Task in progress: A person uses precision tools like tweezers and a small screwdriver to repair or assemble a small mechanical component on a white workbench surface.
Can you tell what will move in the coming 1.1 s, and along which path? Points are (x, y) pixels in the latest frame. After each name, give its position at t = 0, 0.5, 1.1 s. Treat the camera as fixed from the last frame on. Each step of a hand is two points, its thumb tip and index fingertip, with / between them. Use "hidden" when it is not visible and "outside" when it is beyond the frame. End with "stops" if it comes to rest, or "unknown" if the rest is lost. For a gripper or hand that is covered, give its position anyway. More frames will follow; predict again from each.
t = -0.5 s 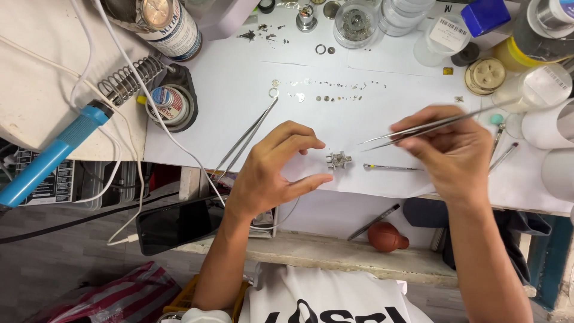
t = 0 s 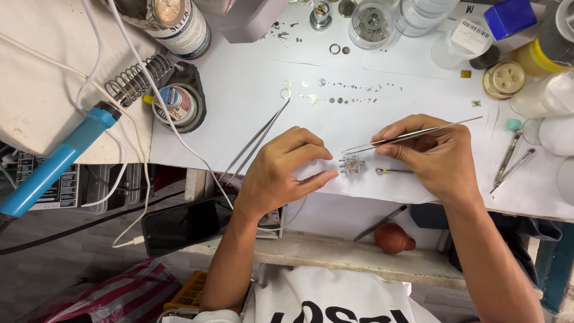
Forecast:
long steel tweezers: (413, 135) (413, 136) (412, 208)
left hand: (337, 170)/(326, 160) (335, 171)/(324, 162) (340, 179)/(330, 147)
right hand: (375, 149)/(386, 144) (375, 148)/(386, 142) (394, 188)/(393, 193)

